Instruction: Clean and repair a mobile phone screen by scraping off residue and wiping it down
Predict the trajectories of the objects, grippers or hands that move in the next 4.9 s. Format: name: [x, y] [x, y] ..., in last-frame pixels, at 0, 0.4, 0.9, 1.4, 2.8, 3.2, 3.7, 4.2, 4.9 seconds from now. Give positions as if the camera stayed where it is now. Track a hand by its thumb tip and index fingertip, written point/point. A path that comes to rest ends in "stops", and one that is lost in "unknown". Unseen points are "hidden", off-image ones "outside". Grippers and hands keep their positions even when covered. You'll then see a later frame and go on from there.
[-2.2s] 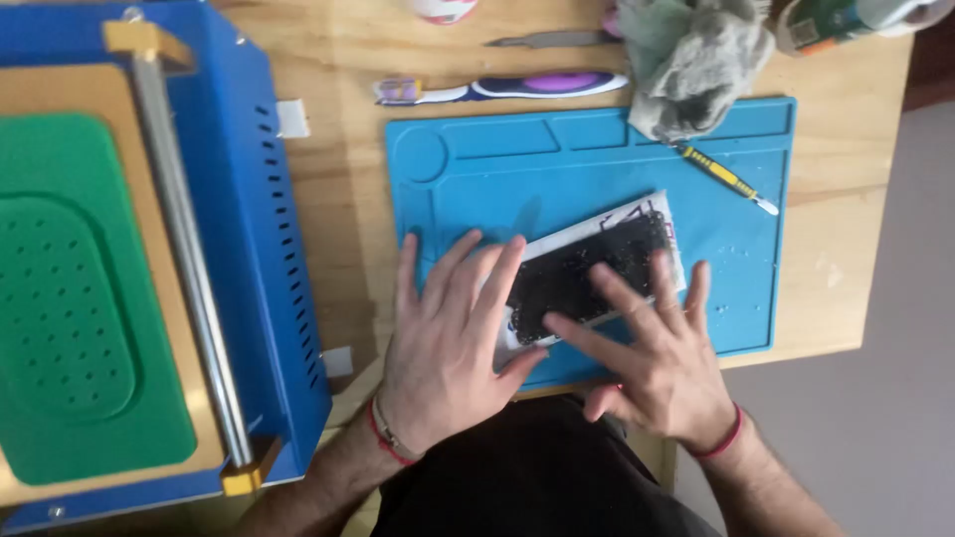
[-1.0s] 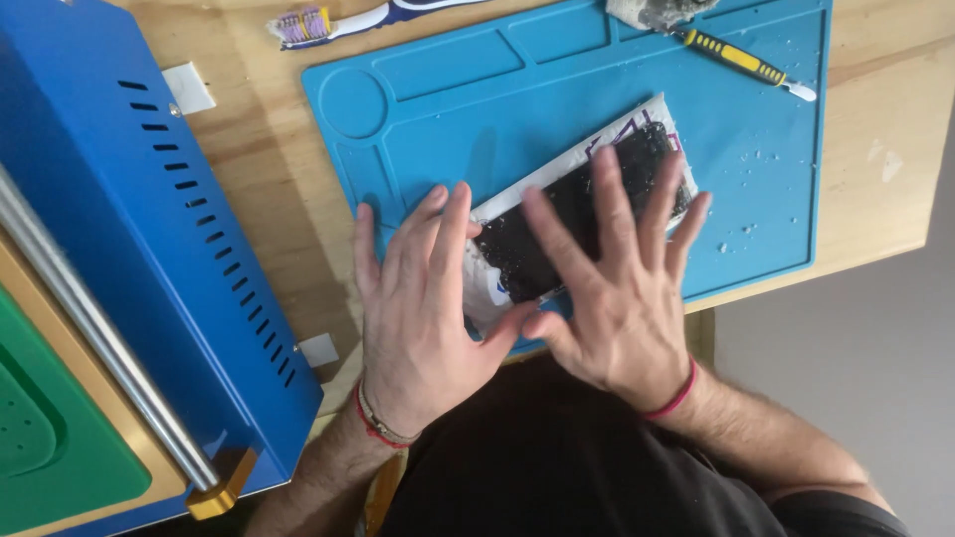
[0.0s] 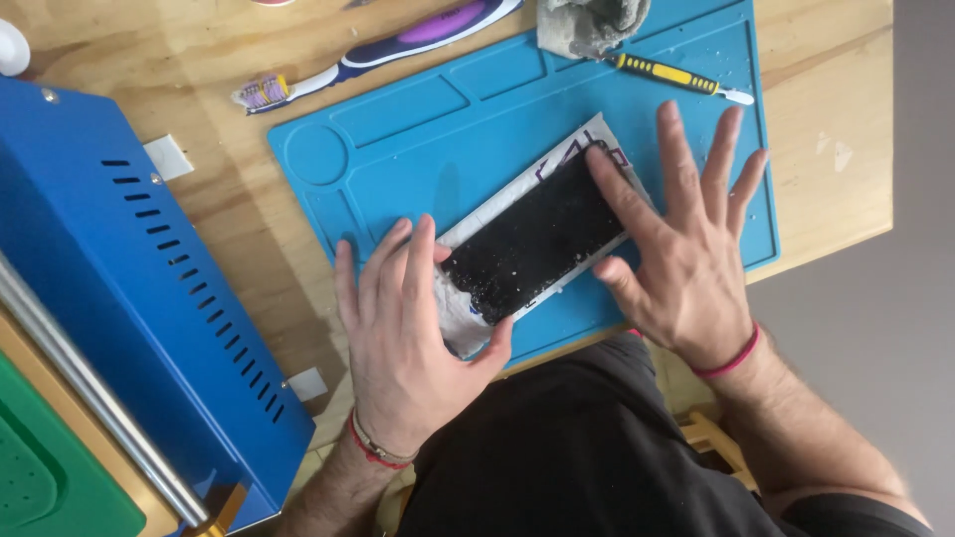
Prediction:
black phone screen: [536, 234] [542, 229] [547, 228] [550, 226] [550, 238] [552, 232] [544, 223] [556, 224] [540, 223]
yellow and black scraper tool: [667, 73] [667, 73] [667, 73] [667, 73] [667, 73] [762, 88] [744, 132] [775, 273] [710, 183]
left hand: [511, 308]/[421, 220] [510, 307]/[425, 220] [499, 321]/[434, 220] [491, 330]/[440, 219] [515, 323]/[443, 224] [522, 326]/[452, 225] [527, 300]/[434, 230] [581, 384]/[531, 313] [542, 333]/[455, 245]
right hand: [597, 275]/[593, 151] [561, 415]/[501, 280] [548, 387]/[521, 260] [535, 444]/[487, 324] [669, 98]/[683, 57] [779, 108]/[782, 96] [725, 172]/[711, 138] [788, 306]/[751, 296] [615, 226]/[648, 199]

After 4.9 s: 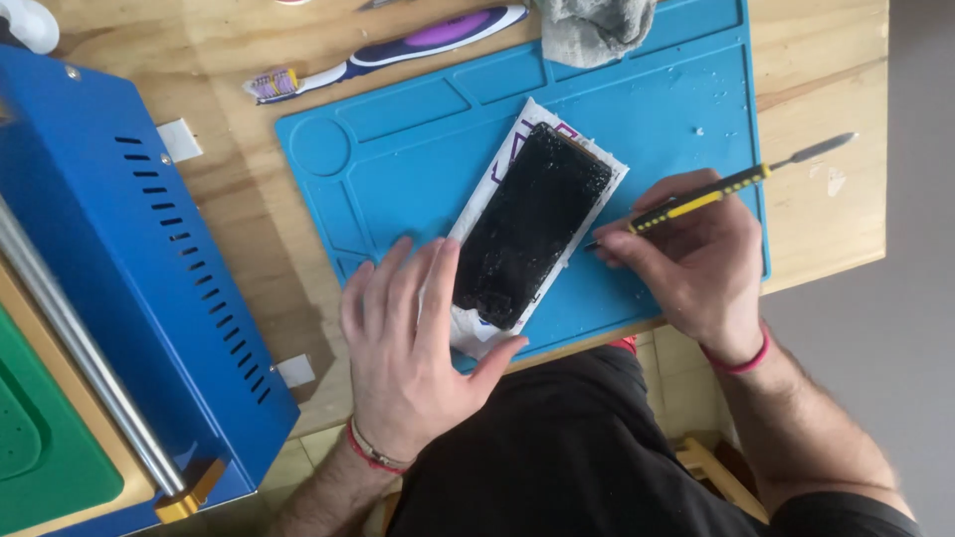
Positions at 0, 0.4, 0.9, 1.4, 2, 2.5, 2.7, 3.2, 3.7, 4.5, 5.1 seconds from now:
yellow and black scraper tool: [700, 198] [613, 258] [613, 261] [632, 259] [648, 249] [668, 239] [659, 247] [642, 261] [626, 268] [590, 297] [650, 234]
left hand: [528, 335]/[447, 243] [508, 316]/[452, 239] [506, 313]/[451, 238] [508, 313]/[454, 236] [514, 316]/[457, 235] [514, 315]/[457, 236] [515, 317]/[457, 237] [514, 316]/[457, 236] [512, 313]/[456, 237] stops
right hand: [606, 235]/[639, 210] [535, 281]/[553, 275] [527, 282]/[554, 279] [543, 276]/[569, 270] [557, 265]/[585, 255] [575, 235]/[603, 239] [565, 249]/[594, 249] [551, 266]/[576, 261] [541, 281]/[568, 274] [516, 310]/[534, 303] [554, 235]/[586, 241]

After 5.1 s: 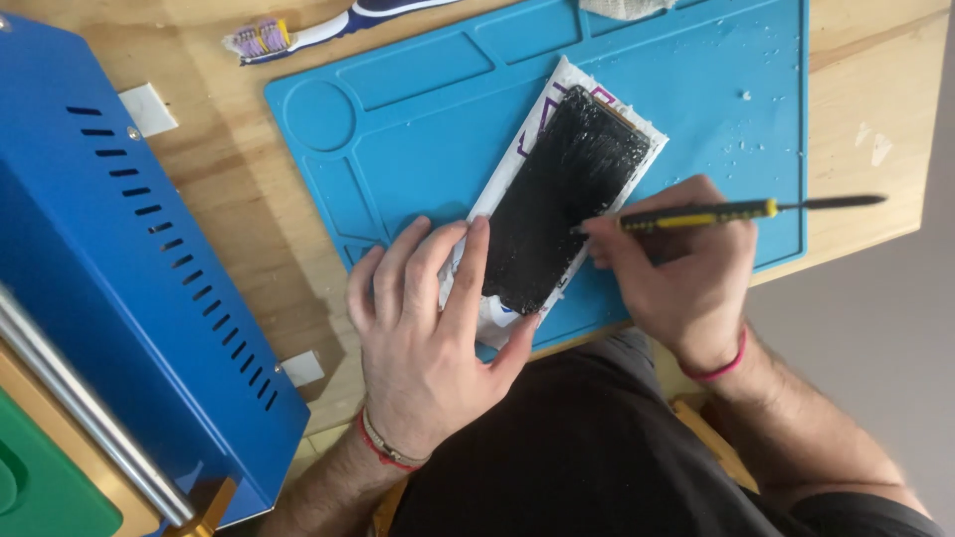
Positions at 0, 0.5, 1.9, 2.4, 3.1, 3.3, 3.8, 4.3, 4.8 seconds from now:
black phone screen: [564, 200] [564, 200] [564, 195] [562, 197] [569, 165] stops
white paper pad with purple print: [557, 204] [556, 205] [557, 201] [554, 201] [531, 157] stops
yellow and black scraper tool: [698, 215] [683, 221] [643, 234] [591, 259] [510, 264] [503, 266] [514, 271] [515, 283] [523, 285]
left hand: [540, 306]/[481, 220] [539, 305]/[481, 220] [538, 303]/[480, 219] [535, 307]/[480, 227] [542, 305]/[484, 243] [541, 305]/[484, 233] stops
right hand: [587, 216]/[624, 223] [575, 220]/[612, 228] [540, 246]/[569, 238] [527, 283]/[533, 272] [504, 310]/[498, 289] [499, 309]/[495, 295] [503, 320]/[499, 307] [521, 318]/[537, 305] [534, 307]/[559, 297]

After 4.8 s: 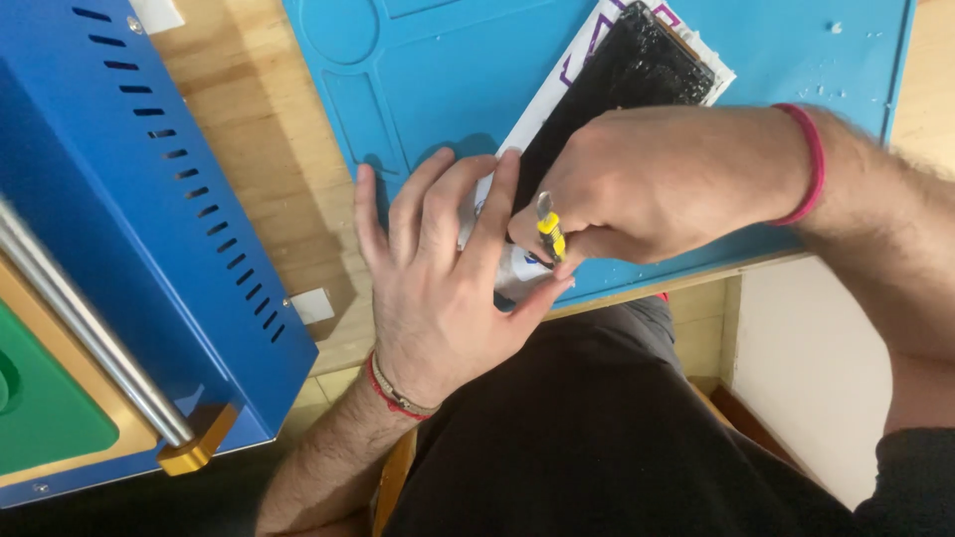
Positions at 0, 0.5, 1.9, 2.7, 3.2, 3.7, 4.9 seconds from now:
black phone screen: [618, 92] [618, 93] [637, 78] [633, 79] [624, 81] [612, 80] [615, 81]
white paper pad with purple print: [575, 78] [574, 78] [573, 71] [569, 74] [563, 78] stops
yellow and black scraper tool: [551, 234] [547, 231] [541, 191] [552, 190] [525, 187] [516, 175] [539, 178]
left hand: [580, 257]/[510, 159] [577, 258]/[508, 159] [582, 265]/[510, 193] [580, 269]/[504, 176] [577, 270]/[449, 151] [572, 267]/[449, 149] [570, 270]/[462, 148]
right hand: [560, 260]/[589, 249] [562, 255]/[589, 244] [506, 248]/[499, 230] [515, 252]/[530, 233] [500, 240]/[520, 233] [478, 240]/[492, 242] [489, 238]/[498, 227]

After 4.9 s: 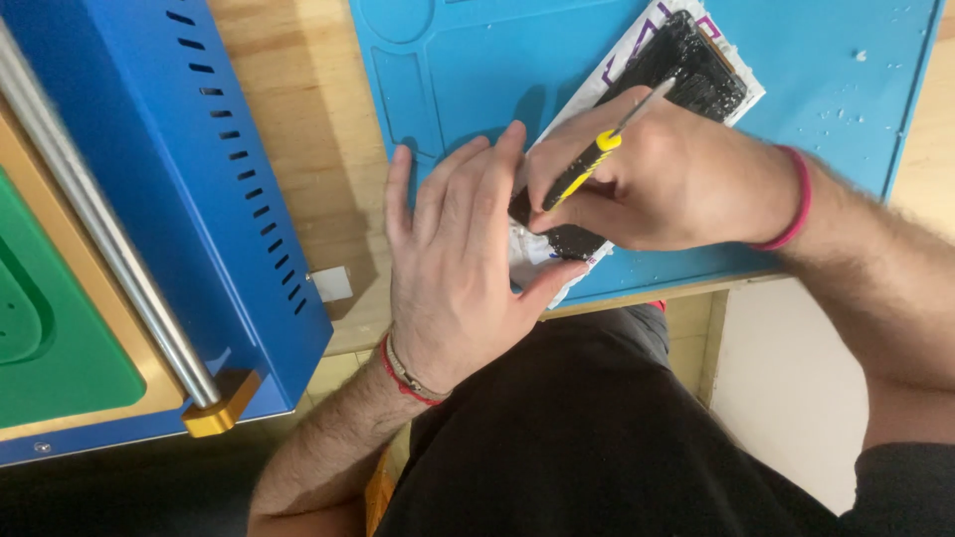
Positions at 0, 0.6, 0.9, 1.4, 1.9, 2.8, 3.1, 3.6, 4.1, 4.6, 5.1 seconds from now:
black phone screen: [668, 79] [673, 81] [671, 83] [673, 81] [679, 81] [676, 83] [679, 78] [669, 85] [670, 80] [632, 133] [674, 119]
white paper pad with purple print: [610, 75] [610, 76] [612, 75] [611, 72] [610, 73] [610, 75] [609, 72] [609, 80] [614, 73] [622, 140] [663, 121]
yellow and black scraper tool: [582, 169] [579, 171] [569, 177] [562, 166] [569, 152] [574, 165] [588, 155] [582, 181] [563, 172] outside outside
left hand: [603, 260]/[510, 133] [602, 260]/[507, 137] [603, 259]/[512, 136] [600, 261]/[513, 143] [602, 261]/[515, 147] [601, 260]/[505, 137] [602, 261]/[504, 136] [604, 259]/[507, 139] [603, 260]/[510, 140] [609, 272]/[530, 132] [686, 253]/[602, 117]
right hand: [527, 224]/[536, 214] [526, 231]/[539, 213] [531, 229]/[542, 221] [519, 221]/[531, 220] [512, 208]/[527, 207] [514, 215]/[527, 210] [521, 211]/[537, 204] [535, 223]/[552, 221] [536, 221]/[541, 214] [759, 131]/[767, 109] [822, 126]/[797, 135]

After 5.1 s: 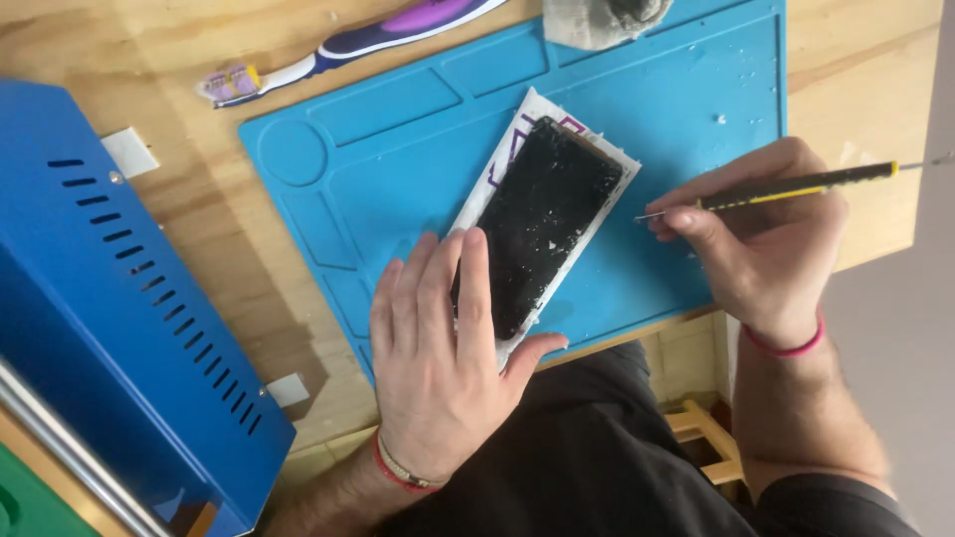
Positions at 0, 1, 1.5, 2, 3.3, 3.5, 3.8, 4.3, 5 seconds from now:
black phone screen: [537, 227] [428, 206] stops
white paper pad with purple print: [528, 230] [391, 192] stops
yellow and black scraper tool: [800, 185] [667, 103] [651, 114] [642, 143] [658, 136] [685, 103] [671, 113] [673, 110] [586, 70]
left hand: [572, 337]/[473, 236] [524, 300]/[495, 166] [526, 292]/[493, 169] stops
right hand: [668, 212]/[664, 209] [571, 167]/[618, 130] [555, 174]/[596, 141] [549, 201]/[579, 184] [562, 190]/[595, 158] [569, 150]/[623, 125] [562, 164]/[607, 138] [565, 154]/[614, 127] [539, 168]/[554, 126]

